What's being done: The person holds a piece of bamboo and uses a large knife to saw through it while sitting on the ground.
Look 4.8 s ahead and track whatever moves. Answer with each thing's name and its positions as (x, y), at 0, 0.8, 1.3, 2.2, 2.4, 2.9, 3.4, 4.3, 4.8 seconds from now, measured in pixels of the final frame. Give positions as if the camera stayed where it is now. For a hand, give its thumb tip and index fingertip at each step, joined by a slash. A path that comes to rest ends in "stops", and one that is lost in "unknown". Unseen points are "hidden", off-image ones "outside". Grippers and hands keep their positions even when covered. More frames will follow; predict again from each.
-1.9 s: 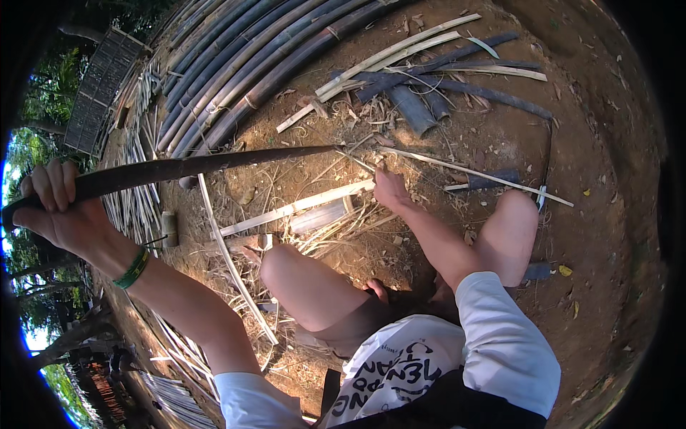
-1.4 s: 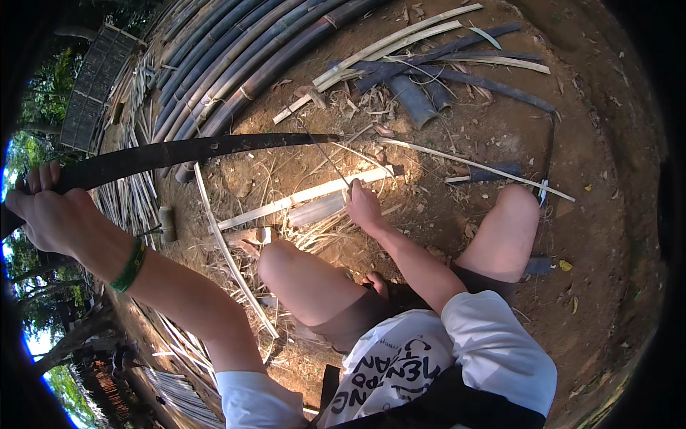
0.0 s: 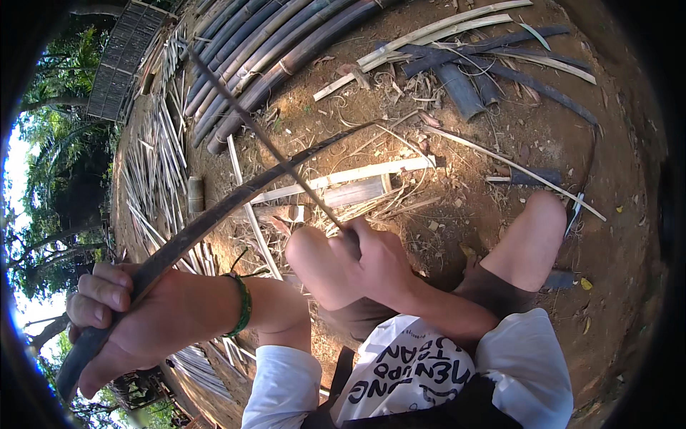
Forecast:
large machete knife: (281, 159) (276, 161) (247, 181) (252, 176) (314, 151) (321, 149) (316, 149) (369, 149) (410, 156)
long dark-skinned bamboo slat: (236, 198) (221, 227) (246, 223) (265, 210) (269, 209) (275, 204) (254, 198) (262, 179) (226, 186)
left hand: (95, 398)/(100, 317) (116, 427)/(101, 326) outside/(122, 346) (145, 425)/(97, 373) (135, 391)/(107, 415) (134, 416)/(92, 388) (101, 386)/(100, 335) (90, 361)/(95, 312) (80, 315)/(84, 283)
right hand: (334, 244)/(345, 234) (340, 246)/(350, 240) (323, 267)/(333, 249) (352, 232)/(360, 228) (360, 221)/(367, 218) (366, 207)/(375, 207) (371, 199)/(380, 203) (393, 187)/(402, 192) (421, 194)/(433, 186)

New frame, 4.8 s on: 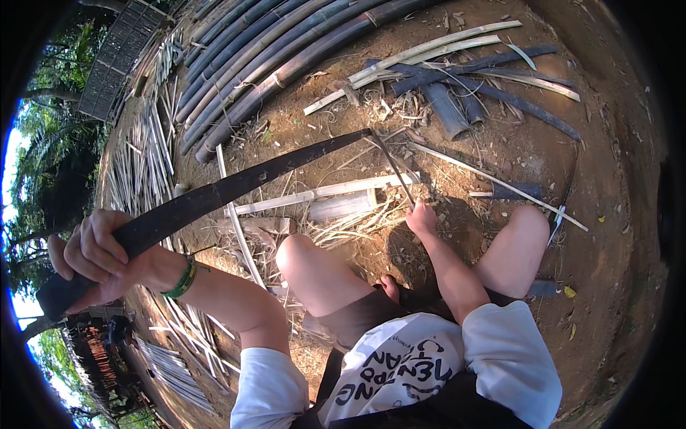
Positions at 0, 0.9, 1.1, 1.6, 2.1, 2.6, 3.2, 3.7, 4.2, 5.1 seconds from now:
large machete knife: (396, 172) (401, 262) (401, 262) (401, 262) (401, 262) (407, 180) (384, 194) (355, 187) (325, 173) (359, 182)
long dark-skinned bamboo slat: (225, 191) (391, 34) (388, 38) (276, 21) (307, 100) (204, 232) (195, 218) (229, 211) (232, 202) (221, 194)
left hand: (70, 312)/(77, 278) (239, 190)/(253, 183) (268, 223)/(280, 223) (236, 183)/(232, 170) (177, 271)/(200, 194) (131, 270)/(150, 260) (126, 228)/(142, 209) (126, 262)/(171, 232) (116, 248)/(164, 227) (109, 222)/(154, 203)
right hand: (406, 208)/(417, 201) outside outside (242, 70)/(258, 91) (343, 37)/(319, 72) (424, 228)/(434, 211) (381, 212)/(393, 224) (359, 205)/(369, 226) (356, 208)/(368, 221) (375, 210)/(382, 229)

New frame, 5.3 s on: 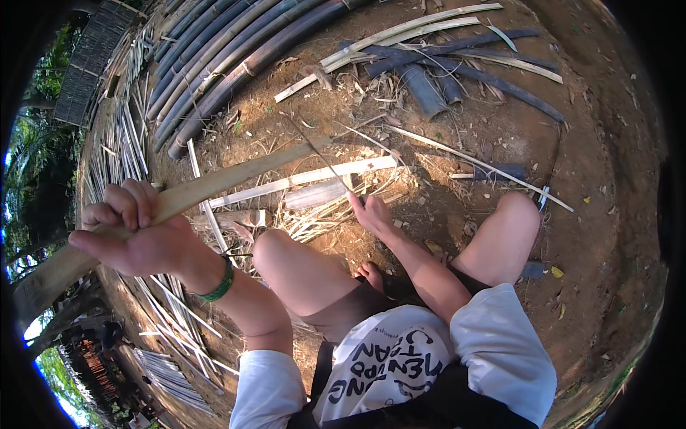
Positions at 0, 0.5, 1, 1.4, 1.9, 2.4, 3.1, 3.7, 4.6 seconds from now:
large machete knife: (325, 162) (357, 159) (260, 146) (283, 148) (349, 159) (316, 149) (295, 151) (330, 160) (342, 145)
long dark-skinned bamboo slat: (182, 196) (158, 189) (161, 155) (171, 157) (167, 156) (166, 162) (169, 169) (170, 172) (146, 124)
left hand: (73, 243)/(112, 218) (71, 255)/(102, 200) (66, 177)/(87, 159) (62, 185)/(99, 168) (62, 192)/(98, 174) (62, 211)/(100, 182) (67, 217)/(104, 184) (69, 225)/(104, 184) (64, 161)/(82, 110)
right hand: (350, 195)/(362, 213) (371, 188)/(381, 209) (308, 204)/(319, 221) (323, 198)/(334, 218) (354, 182)/(365, 204) (345, 183)/(359, 206) (333, 189)/(347, 207) (348, 176)/(360, 201) (358, 179)/(360, 206)

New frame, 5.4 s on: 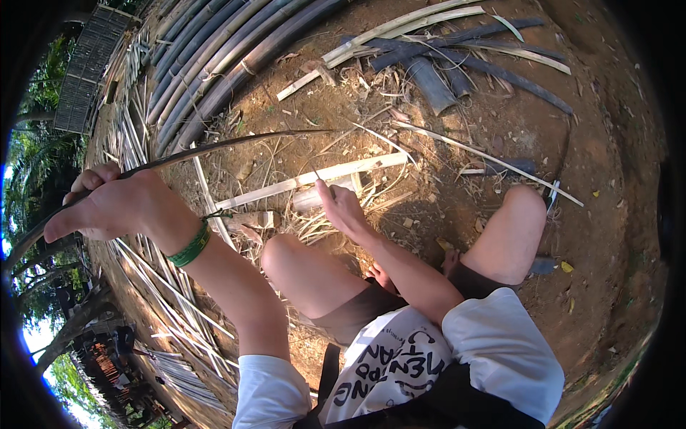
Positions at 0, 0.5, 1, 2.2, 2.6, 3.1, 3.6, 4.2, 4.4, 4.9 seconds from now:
large machete knife: (310, 161) (336, 163) (358, 153) (385, 157) (388, 167) (426, 153) (455, 160) (407, 150) (402, 155) (418, 157)
long dark-skinned bamboo slat: (150, 165) (154, 157) (146, 186) (221, 285) (217, 240) stops
pale split bamboo slat: (310, 178) (310, 178) (310, 178) (310, 178) (310, 178) (310, 178) (302, 161) (116, 156) (115, 234) (191, 270)
left hand: (48, 251)/(83, 194) (45, 251)/(82, 186) (65, 273)/(95, 221) (242, 282)/(247, 290) (234, 265)/(249, 261) (349, 174)/(343, 159) (333, 158)/(329, 150) (95, 170)/(89, 186) (64, 312)/(71, 299) (215, 343)/(212, 332)
right hand: (319, 181)/(331, 207) (344, 180)/(352, 205) (370, 182)/(384, 199) (395, 195)/(404, 203) (395, 207)/(408, 212) (418, 198)/(424, 208) (434, 202)/(437, 213) (402, 194)/(408, 202) (396, 198)/(404, 204) (411, 191)/(415, 200)

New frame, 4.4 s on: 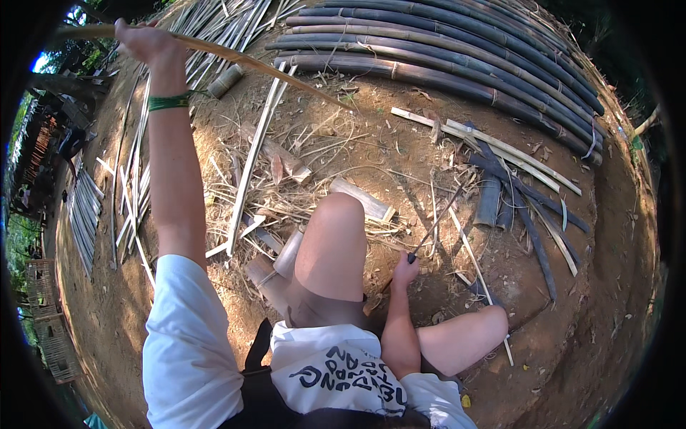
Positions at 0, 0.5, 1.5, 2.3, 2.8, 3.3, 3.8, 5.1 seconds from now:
large machete knife: (434, 226) (437, 239) (432, 239) (427, 240) (429, 244) (431, 235) (437, 221) (461, 146)
pale split bamboo slat: (209, 48) (197, 145) hidden hidden hidden hidden hidden hidden
wide bamboo slat with dark skin and pale inside: (526, 202) (526, 202) (526, 202) (526, 202) (537, 179) (495, 94) (486, 65) (517, 151)
left hand: (124, 23)/(135, 29) (158, 214)/(165, 204) (387, 145)/(384, 141) (471, 165)/(477, 161) (472, 139)/(468, 134) outside unknown
right hand: (403, 249)/(403, 258) (411, 255)/(408, 264) (412, 273)/(423, 280) (411, 272)/(418, 279) (412, 271)/(420, 278) (412, 268)/(423, 274) (418, 239)/(407, 250) (436, 196)/(426, 210)

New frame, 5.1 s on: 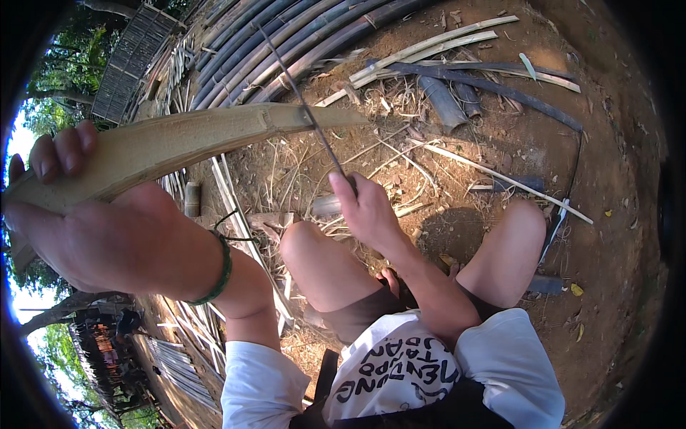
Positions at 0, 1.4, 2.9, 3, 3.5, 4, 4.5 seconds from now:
large machete knife: (311, 118) (273, 148) (328, 130) (341, 144) (371, 138) (383, 141) (386, 138)
wide bamboo slat with dark skin and pale inside: (252, 122) (245, 114) (247, 125) (244, 119) (236, 105) (231, 98) (220, 97)
left hand: (28, 189)/(38, 155) (47, 214)/(53, 195) (65, 209)/(64, 211) (61, 214)/(63, 209) (48, 218)/(52, 200) (43, 192)/(50, 172) (40, 176)/(53, 155)
right hand: (327, 176)/(341, 189) (324, 202)/(341, 210) (356, 166)/(369, 188) (361, 170)/(371, 190) (378, 156)/(391, 178) (389, 161)/(398, 182) (393, 154)/(404, 174)

